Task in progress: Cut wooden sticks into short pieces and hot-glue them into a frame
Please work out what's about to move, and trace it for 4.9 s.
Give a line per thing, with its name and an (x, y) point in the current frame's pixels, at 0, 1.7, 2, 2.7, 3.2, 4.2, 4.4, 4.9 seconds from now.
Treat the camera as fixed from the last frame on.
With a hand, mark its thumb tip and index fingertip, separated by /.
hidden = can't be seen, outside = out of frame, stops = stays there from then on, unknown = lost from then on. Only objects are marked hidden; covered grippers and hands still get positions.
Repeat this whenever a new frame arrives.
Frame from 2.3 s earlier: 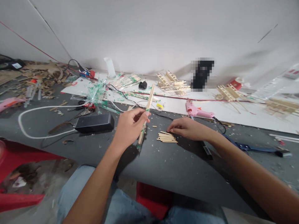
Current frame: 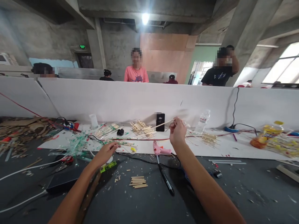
long bare wooden stick: (161, 124) (129, 166) (116, 168) (123, 193) (133, 179) (133, 184) stops
blue ratchet cutter: (192, 177) (192, 177) (192, 177) (203, 183) (160, 176) (152, 192) stops
left hand: (122, 143)/(122, 146) (125, 170)/(129, 171) (118, 167)/(120, 168) (131, 187)/(138, 182) (132, 187)/(133, 192) (133, 186)/(134, 197) (131, 186)/(134, 197) (130, 184)/(133, 196)

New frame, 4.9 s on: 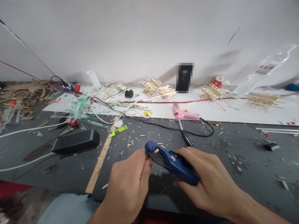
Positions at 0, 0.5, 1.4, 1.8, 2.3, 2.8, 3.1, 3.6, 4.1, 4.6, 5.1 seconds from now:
long bare wooden stick: (149, 157) (151, 152) (148, 146) (143, 148) (136, 158) (143, 158) (145, 164) (143, 164) (128, 166) (196, 164) (223, 131)
blue ratchet cutter: (171, 162) (169, 158) (161, 151) (168, 153) (165, 170) (169, 184) (168, 188) (166, 188) (208, 158) (238, 171) (246, 170)
left hand: (143, 158)/(148, 175) (148, 154)/(150, 168) (146, 148)/(150, 153) (142, 153)/(150, 149) (150, 154)/(154, 145) (151, 159)/(157, 150) (153, 164)/(160, 154) (154, 165)/(161, 155) (127, 141)/(130, 144) (161, 162)/(152, 162) (159, 153)/(160, 154)
right hand: (179, 172)/(176, 167) (179, 168)/(182, 172) (163, 159)/(171, 168) (160, 166)/(177, 175) (164, 198)/(151, 168) outside/(150, 160) outside/(150, 162) outside/(159, 187) (209, 176)/(200, 144) (229, 179)/(217, 152) (211, 115)/(213, 148)

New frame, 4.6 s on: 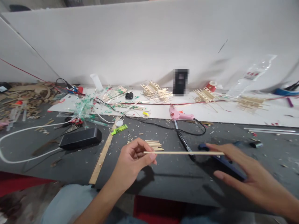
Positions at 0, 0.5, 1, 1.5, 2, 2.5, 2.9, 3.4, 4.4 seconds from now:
long bare wooden stick: (184, 153) (206, 127) (193, 135) (193, 135) (191, 143) (177, 131) (172, 136) (172, 142) (171, 139)
blue ratchet cutter: (222, 162) (229, 161) stops
short wooden stick piece: hidden hidden hidden (153, 145) (161, 152) (161, 151) (161, 154) stops
left hand: (156, 152)/(149, 153) (156, 148)/(156, 149) (144, 146)/(146, 148) (149, 147)/(151, 148) (164, 154)/(166, 156) (162, 151)/(163, 153) (163, 154)/(165, 157) (161, 154)/(164, 155) (164, 156)/(165, 159)
right hand: (214, 169)/(205, 147) (197, 113)/(199, 142) (177, 129)/(179, 144) (169, 142)/(169, 141) (165, 151)/(164, 152) (168, 146)/(167, 146) (165, 152)/(162, 151) (165, 153)/(160, 152) (164, 153)/(162, 154)

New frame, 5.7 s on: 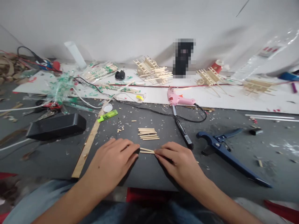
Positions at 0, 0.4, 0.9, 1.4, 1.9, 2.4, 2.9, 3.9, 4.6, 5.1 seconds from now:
long bare wooden stick: (153, 151) (154, 153) (166, 151) (161, 150) (158, 152) (159, 153) (164, 152) (170, 150) (167, 151) (167, 150)
black marker pen: (184, 133) (184, 133) (184, 133) (184, 133) (184, 133) (184, 133) (184, 133) (218, 145) (194, 159) (193, 161)
short wooden stick piece: (148, 152) (148, 156) (150, 158) (151, 155) (153, 155) (153, 156) (154, 156) (158, 154) stops
left hand: (137, 153)/(141, 148) (142, 157)/(145, 151) (141, 160)/(144, 158) (145, 157)/(145, 150) (141, 160)/(144, 156) (144, 161)/(147, 158) (151, 157)/(151, 156) (154, 154)/(154, 162) stops
right hand: (158, 154)/(153, 156) (159, 158)/(155, 160) (160, 158)/(158, 159) (159, 154)/(155, 153) (161, 154)/(160, 156) (158, 154)/(162, 155) (158, 154)/(162, 155) (207, 135)/(194, 137) (174, 154)/(171, 153) (173, 156)/(174, 157)

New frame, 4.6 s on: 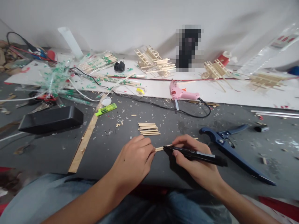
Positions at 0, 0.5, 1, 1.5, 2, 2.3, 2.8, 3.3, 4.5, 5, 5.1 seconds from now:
long bare wooden stick: (167, 146) (167, 146) (169, 146) (168, 146) (171, 147) (176, 138) (211, 118) (160, 104) (153, 102) (148, 104) (156, 104)
blue ratchet cutter: (228, 146) (228, 146) (228, 146) (228, 146) (228, 146) (233, 145) (196, 155) (153, 148) (153, 144) (161, 146) (165, 149)
black marker pen: (196, 156) (195, 157) (196, 158) (176, 123) (168, 116) stops
short wooden stick piece: (158, 149) (158, 150) (158, 150) (157, 149) (155, 149) (151, 151) stops
left hand: (154, 150)/(154, 156) (154, 151)/(153, 157) (154, 150)/(153, 157) (153, 149)/(152, 153) (150, 149)/(149, 153) (147, 144)/(147, 149) (142, 152)/(154, 156) (119, 137)/(127, 147) (122, 133)/(129, 140) (143, 123)/(150, 138) (149, 124)/(152, 140)
right hand: (175, 150)/(172, 149) (174, 152)/(175, 153) (174, 152)/(175, 155) (179, 124)/(170, 115) (214, 127)/(207, 116) (233, 151)/(228, 130) (201, 168)/(188, 147) (160, 166)/(153, 161) (159, 156)/(161, 162) (178, 151)/(172, 147) (181, 154)/(174, 149)

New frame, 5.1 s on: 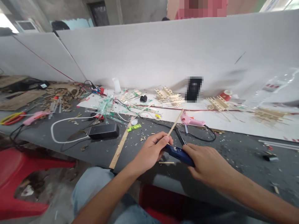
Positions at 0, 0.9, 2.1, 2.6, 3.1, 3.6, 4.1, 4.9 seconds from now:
long bare wooden stick: (174, 126) (177, 120) (211, 132) (213, 115) (224, 113) (224, 113) (224, 113) hidden
blue ratchet cutter: (178, 154) (188, 148) (226, 127) stops
pink hot glue gun: (191, 121) (191, 121) (191, 121) (191, 121) (191, 121) (192, 117) (198, 112) (194, 114)
short wooden stick piece: hidden hidden (161, 140) (156, 130) (176, 141) (178, 149) stops
left hand: (170, 135)/(171, 145) (184, 129)/(181, 137) (169, 138)/(170, 130) (159, 123)/(161, 122) (164, 136)/(164, 133) (174, 149)/(173, 149) (174, 149)/(173, 150) (171, 148)/(171, 149)
right hand: (190, 162)/(186, 159) (193, 153)/(197, 155) (199, 126)/(194, 134) (200, 122)/(196, 125) (180, 143)/(178, 146) (199, 125)/(193, 118) (197, 118)/(196, 114) (194, 112)/(199, 122)

